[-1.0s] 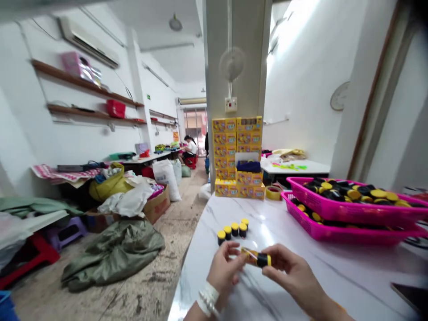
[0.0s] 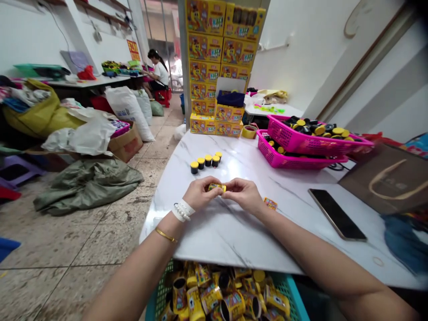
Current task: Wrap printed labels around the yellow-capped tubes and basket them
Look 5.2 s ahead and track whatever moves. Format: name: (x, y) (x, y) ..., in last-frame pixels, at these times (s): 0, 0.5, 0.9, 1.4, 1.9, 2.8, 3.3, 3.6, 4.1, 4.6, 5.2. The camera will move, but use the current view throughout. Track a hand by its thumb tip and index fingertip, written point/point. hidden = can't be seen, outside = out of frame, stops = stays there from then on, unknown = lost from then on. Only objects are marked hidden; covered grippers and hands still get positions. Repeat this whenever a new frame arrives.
printed yellow label sleeve: (216, 187) (217, 186) (221, 189) (221, 192) (221, 194) (223, 191) (219, 185) (220, 184) (221, 184) (217, 190) (224, 193)
left hand: (227, 189)/(223, 187) (226, 186)/(220, 189) (223, 178)/(224, 196) (223, 179)/(223, 193) (223, 178)/(225, 194) (225, 180)/(225, 197) (220, 177)/(221, 185) (226, 182)/(224, 185) (226, 181)/(221, 185) (215, 176)/(219, 190) (225, 180)/(223, 190)
right hand: (221, 195)/(224, 189) (221, 190)/(224, 189) (226, 194)/(220, 182) (226, 191)/(226, 187) (227, 196)/(227, 190) (228, 194)/(228, 190) (223, 194)/(228, 179) (225, 189)/(227, 186) (225, 189)/(225, 184) (224, 193)/(219, 187) (225, 197)/(221, 188)

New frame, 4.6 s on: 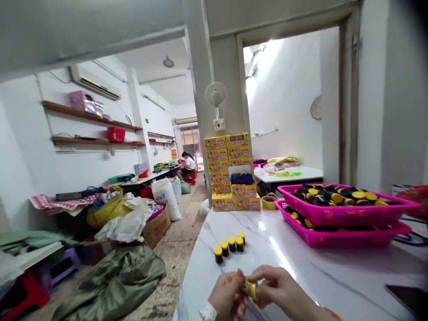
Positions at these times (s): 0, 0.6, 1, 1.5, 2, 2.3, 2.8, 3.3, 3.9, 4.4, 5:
yellow-capped black tube: (249, 288) (256, 290) outside hidden hidden hidden hidden hidden hidden hidden hidden
printed yellow label sleeve: (247, 286) (254, 290) outside hidden hidden hidden hidden hidden hidden hidden hidden
printed yellow label sleeve: hidden hidden (321, 308) (321, 308) (310, 310) (278, 292) (252, 294) (249, 269) (246, 272) (245, 268) (240, 272)
left hand: (241, 265)/(251, 287) (251, 270)/(255, 286) (257, 270)/(260, 284) (266, 288)/(260, 291) (265, 293)/(262, 298) (264, 289)/(258, 286) (252, 284)/(248, 292) (244, 265)/(246, 278) (242, 268)/(243, 271) (237, 262)/(239, 270) (240, 264)/(237, 274)
right hand: (253, 289)/(249, 282) (256, 297)/(249, 282) outside outside outside/(309, 314) (280, 299)/(285, 296) (248, 282)/(247, 278) (247, 261)/(252, 277) (246, 267)/(250, 279) (248, 264)/(252, 276) (245, 259)/(247, 273)

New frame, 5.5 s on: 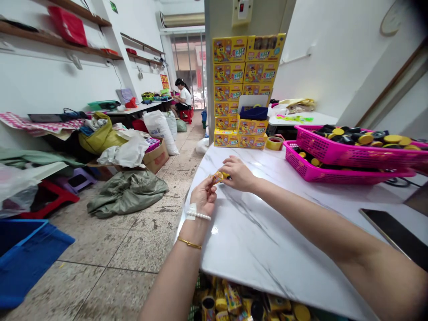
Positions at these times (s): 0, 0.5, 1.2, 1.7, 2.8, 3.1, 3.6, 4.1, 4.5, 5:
yellow-capped black tube: (228, 177) (237, 175) (237, 180) (237, 188) (264, 208) (259, 212) (263, 203) (263, 203) (259, 205) (258, 207)
printed yellow label sleeve: (221, 177) (227, 182) (227, 184) (228, 187) (262, 205) (256, 209) (259, 202) (261, 202) (255, 205) (256, 207)
left hand: (212, 177)/(213, 177) (222, 179)/(222, 181) (224, 180)/(225, 181) (225, 178)/(224, 184) (269, 213)/(266, 209) (260, 206)/(252, 196) (265, 211)/(262, 199) (261, 198)/(256, 202) (265, 202)/(260, 205) (261, 200)/(258, 207)
right hand: (222, 180)/(218, 175) (241, 175)/(241, 170) (240, 184)/(240, 175) (235, 194)/(238, 185) (263, 215)/(260, 205) (265, 219)/(258, 209) (267, 212)/(266, 201) (265, 213)/(265, 202) (261, 209)/(260, 204) (264, 216)/(263, 205)

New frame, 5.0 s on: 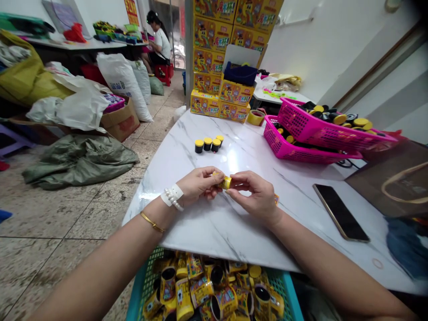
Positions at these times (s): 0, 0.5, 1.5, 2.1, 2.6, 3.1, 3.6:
yellow-capped black tube: (225, 182) (227, 188) (227, 184) (223, 190) (220, 197) (232, 241) hidden
printed yellow label sleeve: (222, 182) (224, 186) (225, 183) (221, 188) (220, 196) (230, 239) hidden
left hand: (228, 174)/(225, 181) (231, 193)/(235, 187) (227, 169)/(229, 182) (228, 164)/(228, 184) (233, 183)/(226, 193) (227, 172)/(221, 185) (215, 165)/(211, 174)
right hand: (229, 191)/(231, 179) (231, 187)/(235, 188) (235, 187)/(236, 184) (227, 193)/(225, 186) (226, 205)/(219, 204) (237, 264)/(230, 261) (221, 151)/(221, 149)

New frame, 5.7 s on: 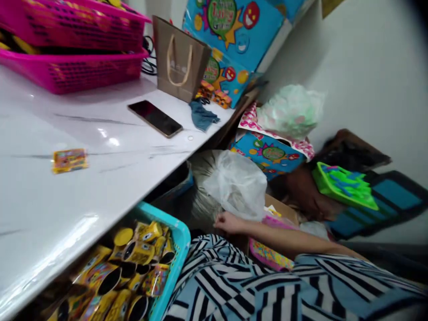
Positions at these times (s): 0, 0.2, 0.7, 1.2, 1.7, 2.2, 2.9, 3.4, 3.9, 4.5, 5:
printed yellow label sleeve: (70, 160) (70, 160) (70, 160) (70, 160) (70, 160) (70, 160) (73, 170) outside outside outside outside
right hand: (216, 224)/(220, 226) (230, 244)/(233, 246) unknown

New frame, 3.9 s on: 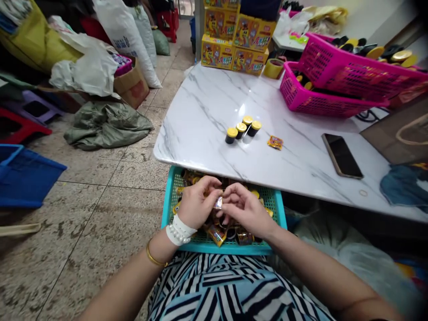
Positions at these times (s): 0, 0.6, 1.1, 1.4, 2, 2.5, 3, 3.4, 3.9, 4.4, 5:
yellow-capped black tube: (231, 136) (231, 136) (231, 136) (231, 136) (231, 136) (223, 134) (222, 146) (224, 155) (222, 167) (230, 171) (228, 186)
printed yellow label sleeve: (218, 203) (228, 211) (229, 201) (228, 201) (210, 191) (199, 151) (208, 148) (211, 155) (216, 168) (227, 171) (224, 184)
left hand: (221, 192)/(222, 187) (228, 206)/(221, 212) (216, 200)/(219, 208) (216, 202)/(220, 201) (209, 191)/(207, 195) (190, 151)/(194, 151) (201, 144)/(200, 147) (204, 147)/(204, 152) (229, 172)/(228, 160) (228, 173)/(234, 161) (226, 177)/(229, 174)
right hand: (218, 208)/(226, 199) (228, 205)/(227, 195) (236, 192)/(238, 208) (235, 194)/(236, 208) (216, 191)/(217, 196) (226, 135)/(222, 124) (224, 149)/(222, 134) (222, 162)/(226, 146) (227, 174)/(223, 160) (231, 177)/(234, 165) (234, 186)/(232, 178)

